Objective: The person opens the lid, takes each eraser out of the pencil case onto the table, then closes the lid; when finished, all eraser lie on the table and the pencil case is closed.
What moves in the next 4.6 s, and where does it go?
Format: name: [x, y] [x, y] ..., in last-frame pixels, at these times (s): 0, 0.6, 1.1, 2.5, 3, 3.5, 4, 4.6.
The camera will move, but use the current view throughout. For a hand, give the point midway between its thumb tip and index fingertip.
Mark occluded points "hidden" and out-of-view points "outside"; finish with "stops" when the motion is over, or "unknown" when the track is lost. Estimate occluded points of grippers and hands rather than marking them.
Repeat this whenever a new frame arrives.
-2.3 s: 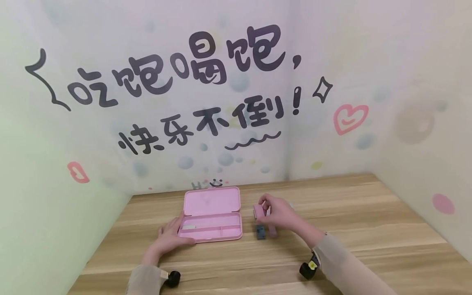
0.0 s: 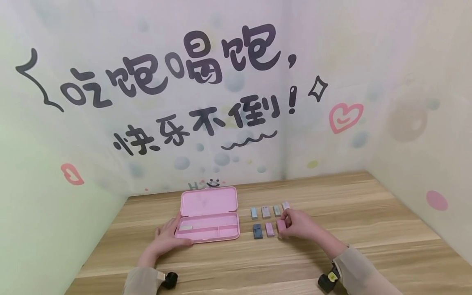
right hand: [280, 228] [280, 229] [279, 229] [219, 214] [194, 217] [187, 222] stops

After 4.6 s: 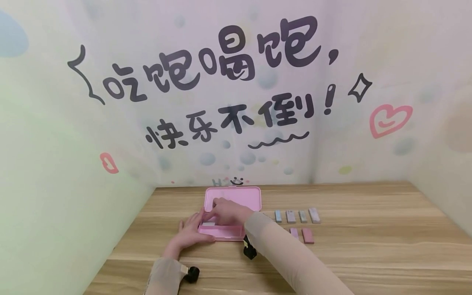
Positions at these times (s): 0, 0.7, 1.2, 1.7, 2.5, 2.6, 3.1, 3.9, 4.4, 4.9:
white eraser: [209, 224] [210, 224] [213, 222] [226, 214] [259, 216] [263, 217] [281, 219] [310, 227] [319, 233] [322, 234]
right hand: [208, 221] [209, 222] [211, 219] [226, 215] [260, 218] [264, 219] [283, 221] [311, 229] [320, 236] [324, 237]

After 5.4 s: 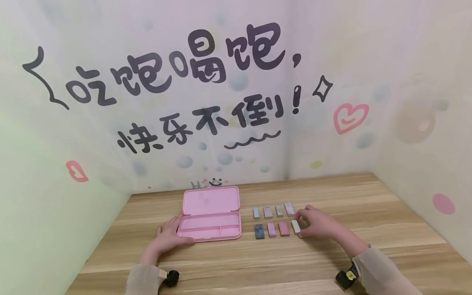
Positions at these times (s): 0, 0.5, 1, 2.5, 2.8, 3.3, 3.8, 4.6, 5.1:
pink pencil case: [211, 215] [211, 215] [211, 215] [211, 215] [211, 215] [210, 214] [209, 216] [208, 226] [208, 225]
right hand: [296, 229] [296, 229] [278, 207] [235, 185] [233, 186] [231, 186] [228, 190] [230, 207] [230, 216]

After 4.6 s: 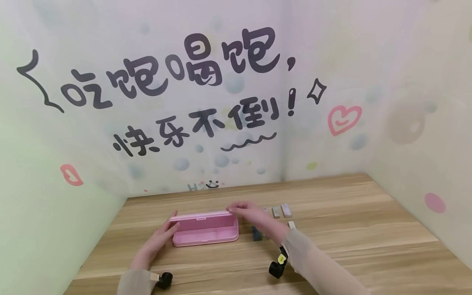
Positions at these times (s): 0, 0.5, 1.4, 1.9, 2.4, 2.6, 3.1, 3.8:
left hand: [178, 218] [180, 219] [186, 226] stops
right hand: [227, 208] [227, 217] [227, 226] stops

